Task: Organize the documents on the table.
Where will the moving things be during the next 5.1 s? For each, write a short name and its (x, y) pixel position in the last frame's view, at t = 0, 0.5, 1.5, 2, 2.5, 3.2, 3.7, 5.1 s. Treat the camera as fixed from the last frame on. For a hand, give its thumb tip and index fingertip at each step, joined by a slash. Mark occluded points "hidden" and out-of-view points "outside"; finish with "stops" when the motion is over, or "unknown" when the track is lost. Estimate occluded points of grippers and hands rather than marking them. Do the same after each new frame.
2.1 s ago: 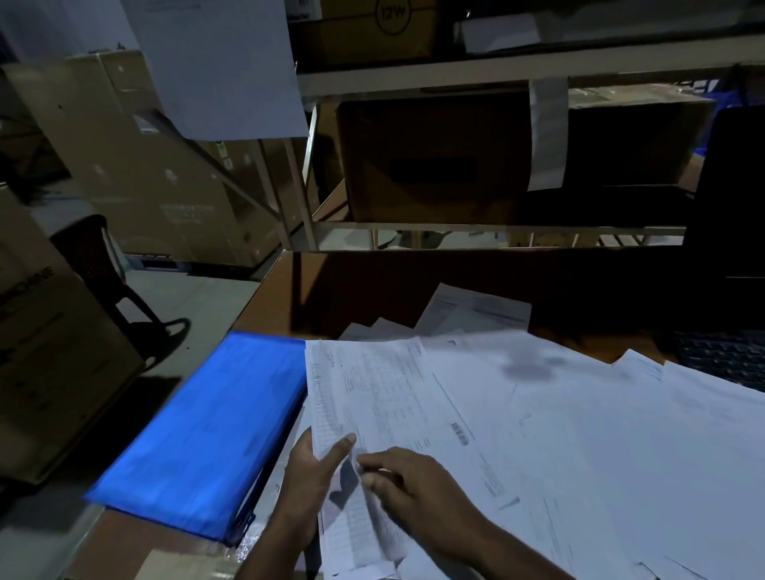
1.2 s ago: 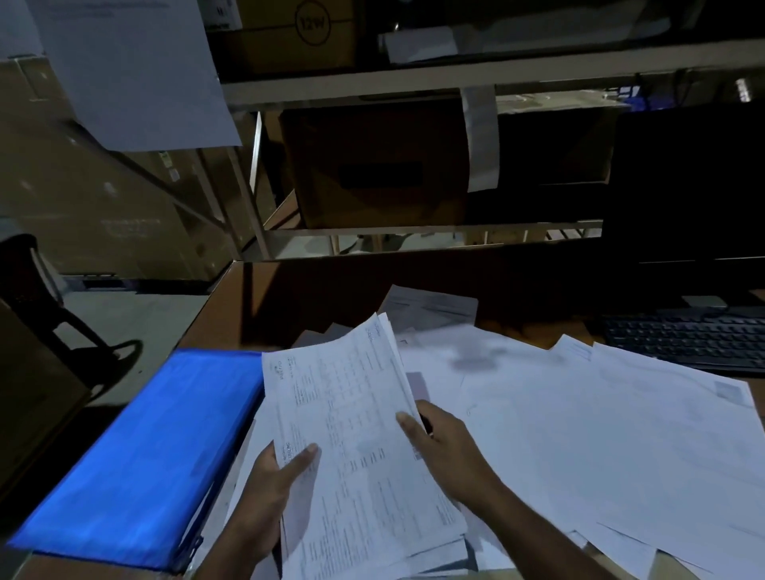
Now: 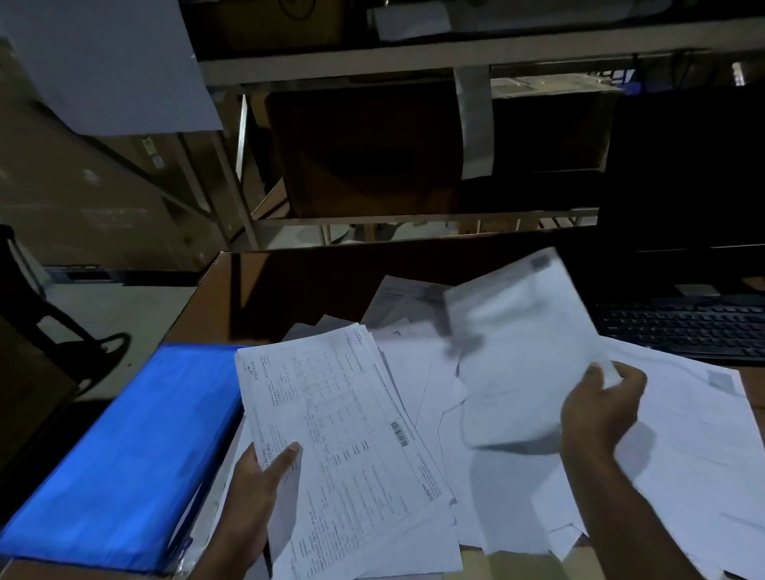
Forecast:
stack of printed documents: (343, 452) (359, 450) (343, 446) (314, 462) (311, 465) (295, 451) (300, 351) (314, 364)
printed sheet with QR code: (524, 353) (533, 361) (335, 434) (302, 451) (303, 460) hidden hidden hidden
invoice sheet with barcode: hidden hidden (439, 375) (404, 383) (401, 315) (290, 447) (298, 351) (312, 364)
left hand: (297, 435)/(287, 416) (309, 434)/(305, 417) (299, 434)/(286, 406) (264, 453)/(249, 424) (267, 448)/(251, 426) (262, 438)/(253, 418) (264, 365)/(247, 336) (262, 377)/(266, 367)
right hand: (602, 365)/(608, 363) (565, 401)/(563, 406) (430, 395)/(439, 410) (387, 399)/(439, 355) (444, 332)/(441, 318) (322, 522)/(315, 462) (375, 328)/(371, 322) (374, 357)/(359, 342)

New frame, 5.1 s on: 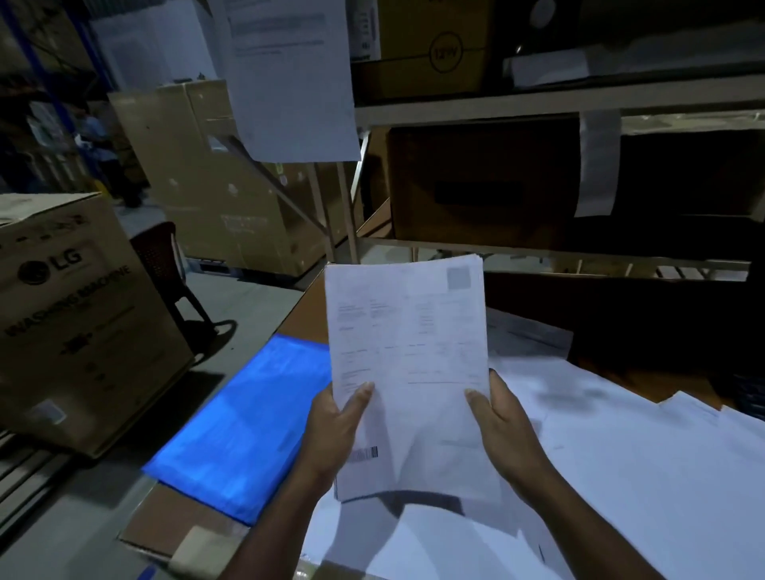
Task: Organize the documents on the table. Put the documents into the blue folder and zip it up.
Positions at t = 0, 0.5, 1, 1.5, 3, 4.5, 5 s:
blue zip folder: (249, 425) (249, 425) (246, 413) (245, 406) (244, 432) (305, 414) (314, 420)
stack of printed documents: (412, 377) (425, 448) (406, 445) (368, 419) (335, 465) (331, 485) (354, 507)
invoice sheet with barcode: (412, 377) (424, 448) (404, 446) (366, 419) hidden hidden hidden
left hand: (365, 379)/(369, 371) (311, 449)/(289, 421) (242, 454)/(261, 428) (261, 467)/(276, 413) (275, 482)/(302, 448) (277, 450)/(291, 429) (332, 459)/(319, 466)
right hand: (471, 382)/(458, 365) (481, 437)/(469, 427) (458, 433)/(442, 427) (421, 404)/(409, 394) (339, 433)/(331, 420) (354, 502)/(351, 486) (390, 430)/(389, 442)

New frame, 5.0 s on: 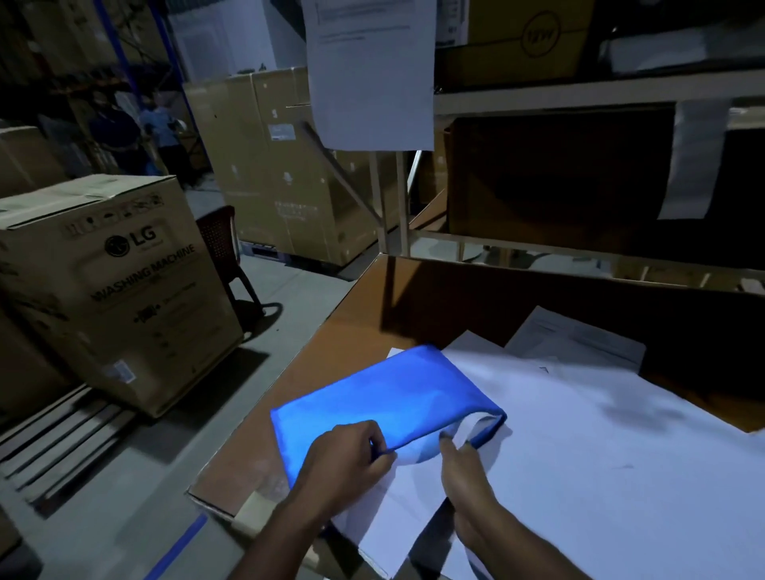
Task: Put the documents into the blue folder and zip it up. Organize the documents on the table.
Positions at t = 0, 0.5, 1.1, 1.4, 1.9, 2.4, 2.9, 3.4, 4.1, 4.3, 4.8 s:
blue zip folder: (380, 407) (355, 410) (368, 406) (377, 424) (356, 436) (349, 433) (312, 419) (302, 414) (309, 416) stops
stack of printed documents: (404, 496) (414, 468) (438, 477) (428, 466) (418, 468) (410, 453) (382, 406) (360, 411) hidden hidden hidden
stack of forms with stamped table sheet: hidden hidden hidden hidden hidden hidden hidden (438, 476) (478, 446) (493, 449) (429, 461)
left hand: (386, 446)/(373, 452) (415, 378)/(408, 379) (397, 437)/(407, 424) (417, 441)/(423, 430) (406, 435)/(411, 428) (395, 430)/(400, 421) (351, 411)/(357, 398) (322, 392)/(328, 384) (420, 419)/(402, 390) (463, 432)/(430, 389) (390, 410)/(383, 407)
right hand: (445, 426)/(441, 437) (423, 440)/(411, 442) (463, 451)/(449, 452) (428, 430)/(423, 435) (424, 451)/(416, 460) (413, 439)/(413, 444) (374, 427)/(362, 412) (391, 522)/(404, 456) (487, 405)/(479, 397) (513, 383)/(495, 383) (518, 425)/(511, 414)

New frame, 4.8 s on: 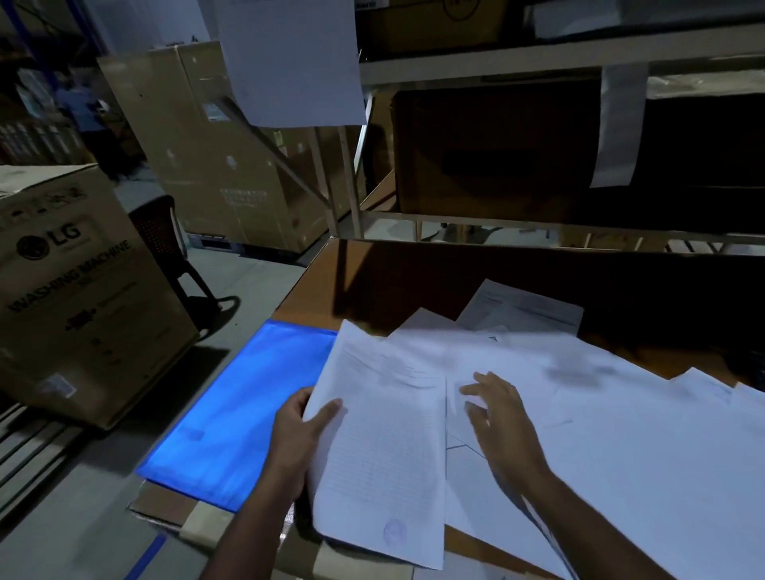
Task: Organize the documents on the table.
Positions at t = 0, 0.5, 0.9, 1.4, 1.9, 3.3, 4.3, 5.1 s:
stack of forms with stamped table sheet: (382, 442) (362, 443) (372, 434) (403, 438) (406, 434) (412, 434) (404, 435) (413, 427)
invoice sheet with QR code and barcode: (490, 389) (478, 390) (488, 356) (431, 433) (455, 404) (416, 435) (404, 441) hidden
printed form with logo: hidden hidden hidden hidden hidden (516, 399) (481, 343) (419, 421)
left hand: (341, 397)/(334, 394) (302, 409)/(308, 401) (317, 406)/(323, 396) (351, 408)/(358, 393) (356, 408)/(364, 388) (372, 416)/(373, 391) (381, 409)/(379, 401) (366, 408)/(366, 388)
right hand: (466, 397)/(460, 387) (460, 404)/(462, 384) (501, 367)/(488, 356) (484, 424)/(490, 412) (513, 412)/(512, 397) (506, 413)/(558, 383) (508, 412)/(503, 420) (401, 488)/(412, 542)

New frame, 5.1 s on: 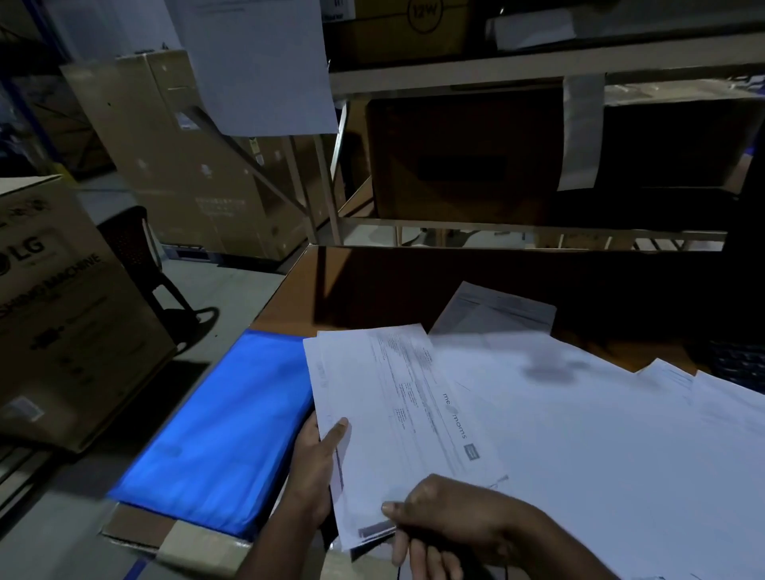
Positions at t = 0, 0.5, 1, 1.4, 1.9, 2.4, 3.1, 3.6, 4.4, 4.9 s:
stack of forms with stamped table sheet: (394, 431) (407, 441) (407, 439) (408, 445) (405, 453) (414, 453) (421, 425) (462, 391) (433, 427) (442, 439)
printed form with logo: (400, 425) (406, 441) (407, 439) (407, 445) (393, 476) hidden hidden hidden hidden hidden
printed sheet with purple stamp and QR code: hidden hidden (599, 464) (613, 466) (461, 365) (438, 418) (418, 416) (464, 391) (442, 428) (420, 424)
e-way bill sheet with QR code: hidden hidden hidden hidden hidden hidden (565, 403) (565, 403) (558, 390) (537, 377)
left hand: (348, 415)/(347, 394) (355, 424)/(365, 398) (362, 414)/(359, 385) (363, 422)/(356, 388) (367, 426)/(358, 387) (366, 417)/(359, 384) (372, 439)/(383, 392) (427, 390)/(420, 360) (409, 417)/(396, 395) unknown
right hand: (382, 493)/(396, 546) (455, 414)/(455, 395) (493, 445)/(530, 401) (529, 409)/(534, 405) (527, 368)/(561, 351) (520, 403)/(508, 413) (485, 415)/(490, 405) (541, 400)/(541, 378) (562, 446)/(570, 424) (586, 378)/(572, 363)

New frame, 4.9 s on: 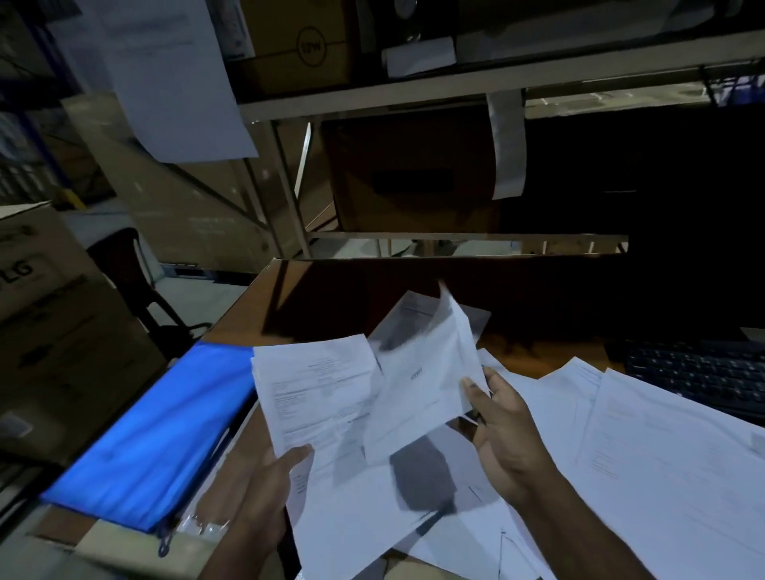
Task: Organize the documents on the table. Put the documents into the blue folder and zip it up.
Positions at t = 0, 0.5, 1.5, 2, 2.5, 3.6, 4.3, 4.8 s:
stack of forms with stamped table sheet: (350, 439) (361, 450) (342, 377) (311, 349) (319, 354) (318, 420) (312, 425) (297, 416)
e-way bill sheet with QR code: (424, 377) (402, 424) (343, 388) (313, 349) (321, 354) (320, 420) (314, 425) (299, 416)
right hand: (464, 376)/(456, 363) (465, 439)/(469, 428) (416, 381)/(409, 367) (376, 352)/(382, 335) (371, 362)/(375, 340) (364, 417)/(352, 416) (348, 420)/(344, 423) (340, 416)/(334, 429)

